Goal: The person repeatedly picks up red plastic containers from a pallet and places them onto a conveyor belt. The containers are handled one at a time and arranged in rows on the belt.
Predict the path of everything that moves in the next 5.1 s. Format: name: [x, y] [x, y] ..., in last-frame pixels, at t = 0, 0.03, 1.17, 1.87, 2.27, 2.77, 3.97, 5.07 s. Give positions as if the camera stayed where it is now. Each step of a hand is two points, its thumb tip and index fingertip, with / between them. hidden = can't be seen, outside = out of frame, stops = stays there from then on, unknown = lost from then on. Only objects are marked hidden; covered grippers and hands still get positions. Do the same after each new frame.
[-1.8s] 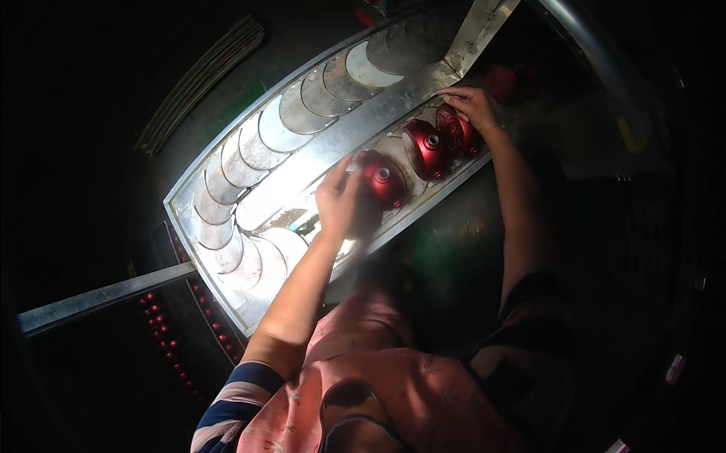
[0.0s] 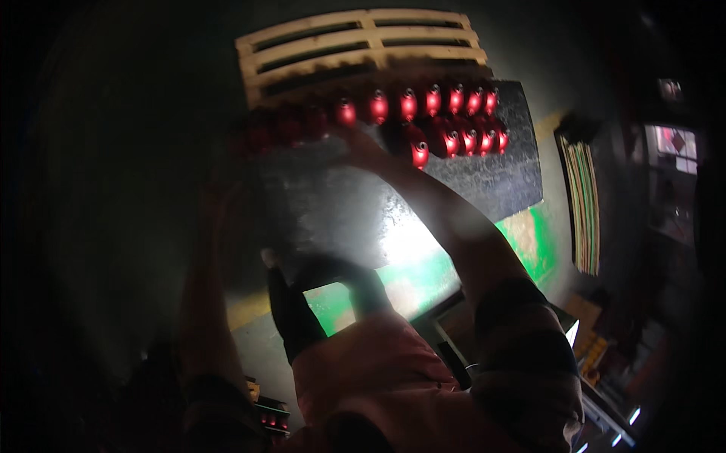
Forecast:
red round bottle: [288, 127] [288, 127] [300, 193] [442, 331] [438, 388] [512, 383] [523, 394] hidden
red round bottle: [315, 120] [315, 120] hidden [432, 363] [434, 412] [500, 403] [527, 401] hidden
red round bottle: [260, 134] [260, 134] [235, 201] [353, 306] [408, 363] [512, 366] [518, 387] hidden
red round bottle: [239, 142] [239, 142] [215, 233] [308, 340] [378, 379] [501, 375] [524, 385] hidden
left hand: [233, 190]/[225, 175] [231, 180]/[223, 164] [223, 222]/[223, 207] [326, 311]/[341, 304] [404, 359]/[414, 353] [512, 365]/[517, 360] [508, 390]/[513, 388] [358, 131]/[350, 110]
right hand: [329, 169]/[326, 128] [320, 163]/[318, 121] [304, 206]/[294, 192] [436, 357]/[441, 338] [442, 393]/[446, 382] [508, 389]/[515, 383] [523, 399]/[530, 398] [461, 144]/[468, 115]

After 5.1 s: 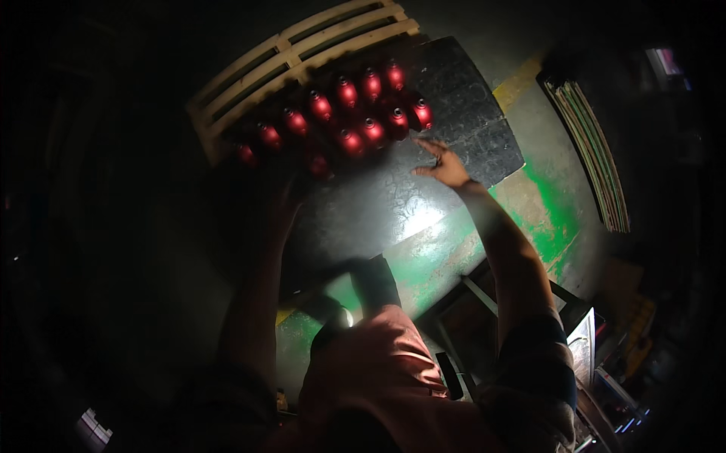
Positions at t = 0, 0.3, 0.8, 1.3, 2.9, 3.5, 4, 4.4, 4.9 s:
red round bottle: [316, 163] [322, 173] [326, 173] [305, 244] [517, 404] [534, 395] [545, 407] hidden hidden
red round bottle: [348, 139] [348, 139] [350, 139] [330, 206] [551, 432] [564, 435] [564, 435] hidden hidden
red round bottle: [372, 130] [372, 130] [372, 127] [389, 198] [553, 431] [564, 434] [564, 434] hidden hidden
red round bottle: [397, 121] [397, 125] [394, 119] [416, 202] [530, 420] [548, 404] [559, 424] hidden hidden
left hand: [309, 194]/[299, 175] [337, 159]/[337, 139] [345, 151]/[346, 139] [313, 234]/[312, 224] [531, 396]/[535, 392] [537, 396]/[548, 386] [515, 403]/[523, 395] [443, 391]/[452, 380] [305, 307]/[289, 287]
right hand: [416, 176]/[417, 140] [383, 128]/[371, 112] [374, 131]/[370, 131] [394, 227]/[383, 214] [536, 396]/[542, 390] [555, 387]/[558, 381] [540, 414]/[547, 410] [489, 404]/[502, 394] [446, 306]/[447, 271]

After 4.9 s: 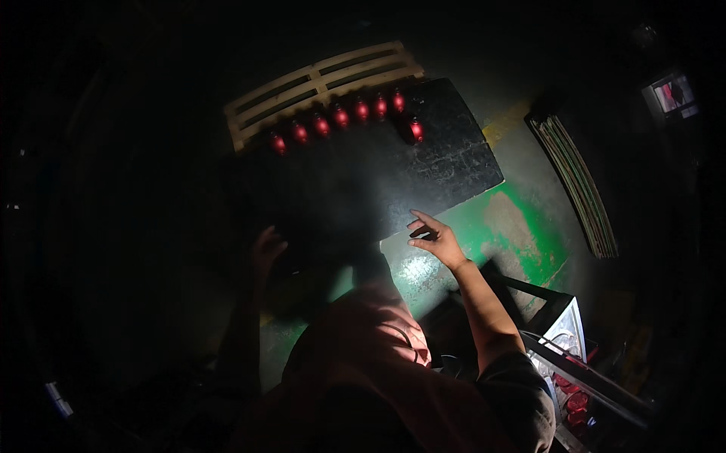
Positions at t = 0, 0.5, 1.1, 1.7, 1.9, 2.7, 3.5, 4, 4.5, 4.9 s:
red round bottle: [269, 104] [269, 104] [279, 142] [273, 240] [284, 263] outside outside outside outside outside
red round bottle: [278, 143] [278, 143] [297, 142] [298, 240] [312, 248] outside outside outside stops
red round bottle: [299, 131] [299, 131] [324, 134] [367, 230] [386, 253] outside outside outside stops
red round bottle: [321, 125] [321, 125] [351, 131] [392, 227] [409, 243] outside outside [555, 452] outside outside
red round bottle: hidden hidden hidden hidden hidden [580, 435] [580, 435] [580, 435] [541, 443] [557, 442]
red round bottle: hidden hidden hidden hidden hidden hidden [538, 446] [538, 446] [523, 449] [540, 440]
left hand: [286, 244]/[276, 226] [275, 146]/[271, 130] [291, 139]/[291, 126] [285, 247]/[286, 234] [298, 261]/[301, 249] outside [542, 443]/[547, 436] [554, 440]/[558, 435] outside/[541, 448] [541, 442]/[548, 438]
right hand: [412, 246]/[413, 213] [341, 132]/[335, 106] [321, 125]/[314, 118] [371, 233]/[365, 226] [391, 254]/[383, 245] outside [546, 444]/[550, 439] [563, 436]/[567, 431] [534, 445]/[550, 437] [540, 433]/[549, 432]

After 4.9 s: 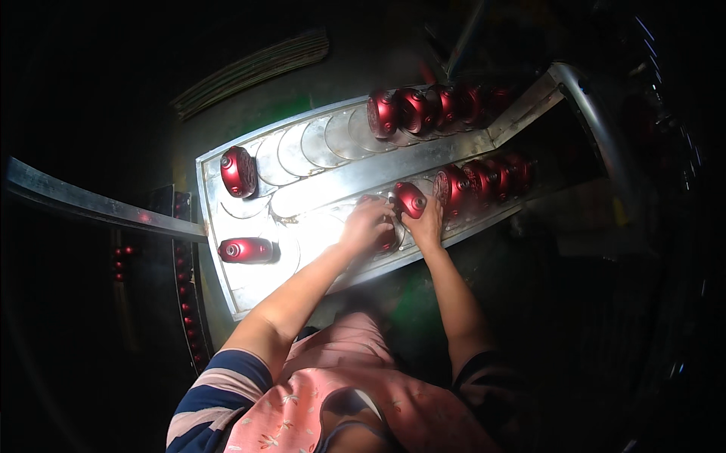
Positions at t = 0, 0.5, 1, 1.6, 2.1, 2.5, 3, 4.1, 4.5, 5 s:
red round bottle: [120, 244] [120, 244] [120, 244] [123, 246] [129, 252] [130, 251] [128, 254] [114, 306] [167, 353] [246, 302]
red round bottle: [111, 259] [111, 259] [111, 259] [111, 259] [112, 268] [115, 271] [112, 269] [86, 312] [86, 314] [144, 289]
red round bottle: [111, 250] [111, 250] [111, 250] [111, 250] [111, 250] [110, 259] [105, 262] [76, 295] [81, 306] [143, 265]
red round bottle: [111, 241] [111, 241] [111, 241] [111, 241] [111, 241] [108, 253] [107, 252] [71, 287] [125, 317] [191, 257]
left hand: [388, 233]/[389, 216] [212, 382]/[216, 374] [146, 342]/[146, 337] [116, 284]/[118, 285] [118, 261]/[117, 260] [122, 261]/[121, 256] [120, 267]/[121, 265] [101, 305]/[98, 296] [111, 311]/[111, 305] [180, 268]/[184, 254]
right hand: [405, 219]/[425, 200] [246, 333]/[245, 317] [139, 302]/[133, 291] [122, 251]/[121, 244] [123, 251]/[121, 245] [121, 252]/[120, 247] [122, 251]/[121, 249] [105, 293]/[104, 283] [162, 329]/[167, 319] [233, 264]/[245, 250]

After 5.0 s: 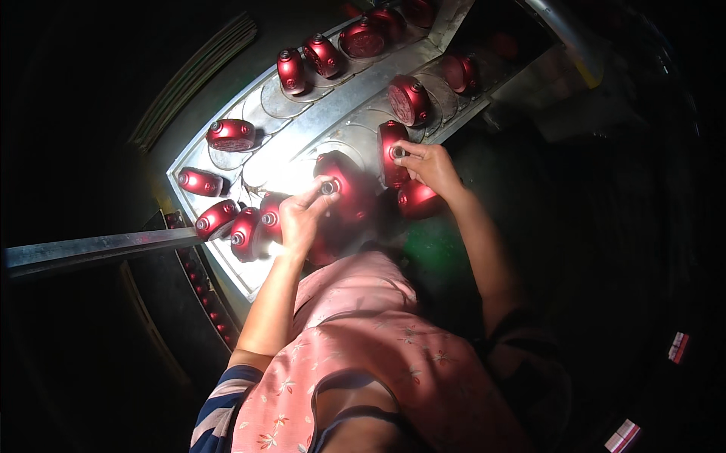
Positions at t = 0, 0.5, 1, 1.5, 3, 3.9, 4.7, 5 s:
red round bottle: [421, 198] [442, 142] [461, 160] [477, 125] [427, 5] hidden hidden hidden
red round bottle: [329, 240] [368, 175] [352, 132] [352, 132] hidden hidden hidden hidden
red round bottle: [344, 190] [384, 137] [374, 116] [374, 116] hidden hidden hidden hidden
red round bottle: [395, 153] [415, 114] [404, 101] [404, 101] hidden hidden hidden hidden
large black board: [165, 317] [165, 317] [165, 317] [165, 317] [165, 317] [165, 317] [165, 317] [183, 311]
left hand: [333, 199]/[329, 181] [378, 138]/[370, 123] [348, 104]/[345, 92] [306, 102]/[300, 91] [280, 116]/[277, 105] [276, 310]/[275, 303] [291, 335]/[290, 336] [284, 330]/[283, 330]
right hand: [398, 163]/[396, 146] [420, 114]/[416, 102] [474, 135]/[475, 121] [525, 82]/[529, 73] outside [285, 231]/[281, 220] [275, 240]/[280, 224] [269, 237]/[272, 229]

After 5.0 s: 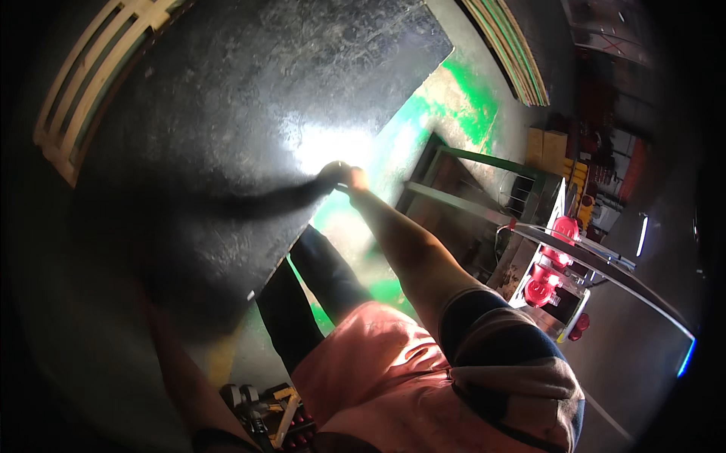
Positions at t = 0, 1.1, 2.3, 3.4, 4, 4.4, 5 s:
large black board: [244, 142] outside outside outside outside stops
right hand: [334, 170]/[337, 163] [470, 81]/[455, 100] [558, 78]/[555, 75] [500, 43]/[484, 42] [504, 40]/[499, 43] [504, 6]/[493, 5] [429, 58]/[413, 47]

